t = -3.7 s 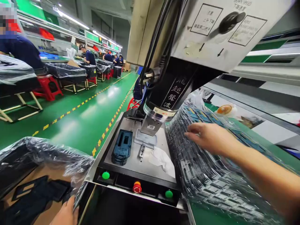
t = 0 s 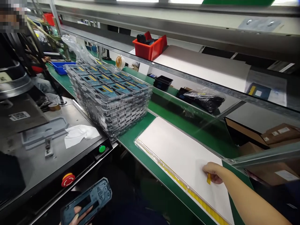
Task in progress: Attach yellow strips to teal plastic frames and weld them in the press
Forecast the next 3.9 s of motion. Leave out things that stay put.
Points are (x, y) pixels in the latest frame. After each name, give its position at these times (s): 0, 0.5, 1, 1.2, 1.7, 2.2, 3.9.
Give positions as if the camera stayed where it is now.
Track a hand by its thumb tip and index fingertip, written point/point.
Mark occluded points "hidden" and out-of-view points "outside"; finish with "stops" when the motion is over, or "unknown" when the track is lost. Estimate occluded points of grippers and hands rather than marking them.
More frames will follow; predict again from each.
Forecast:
teal plastic frame: hidden hidden (75, 205) (77, 204) (86, 196) (79, 202) hidden
yellow strip: (209, 178) (174, 153) (91, 192) (85, 203) (83, 210) (77, 213) hidden
right hand: (205, 170)/(206, 168) (173, 150)/(173, 147) (98, 179)/(103, 177) (91, 187)/(97, 185) (89, 194)/(95, 193) (98, 179)/(98, 177) unknown

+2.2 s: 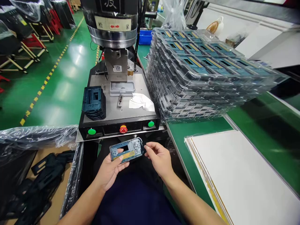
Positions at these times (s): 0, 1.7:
left hand: (123, 155)/(121, 150) (86, 159)/(79, 152)

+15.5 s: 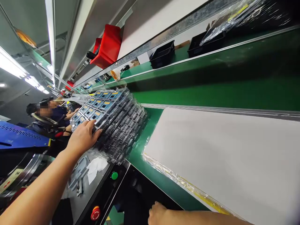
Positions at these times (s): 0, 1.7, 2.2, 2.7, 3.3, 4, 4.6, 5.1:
left hand: (101, 130)/(95, 121) (79, 154)/(79, 144) (82, 154)/(80, 143) (86, 156)/(80, 144) (94, 158)/(83, 145) (93, 156)/(82, 145) (96, 158)/(82, 146) (101, 160)/(84, 148)

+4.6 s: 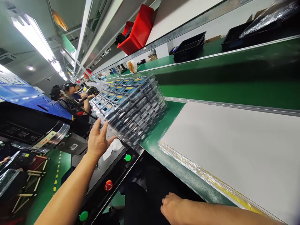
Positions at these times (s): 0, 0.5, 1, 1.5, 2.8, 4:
left hand: (117, 137)/(108, 121) (120, 139)/(110, 123) (123, 142)/(111, 126) (124, 144)/(113, 129) (129, 148)/(118, 134) (129, 148)/(116, 131)
right hand: outside/(169, 219) outside/(169, 220) outside/(171, 223) outside/(171, 222) outside (173, 224)/(168, 221)

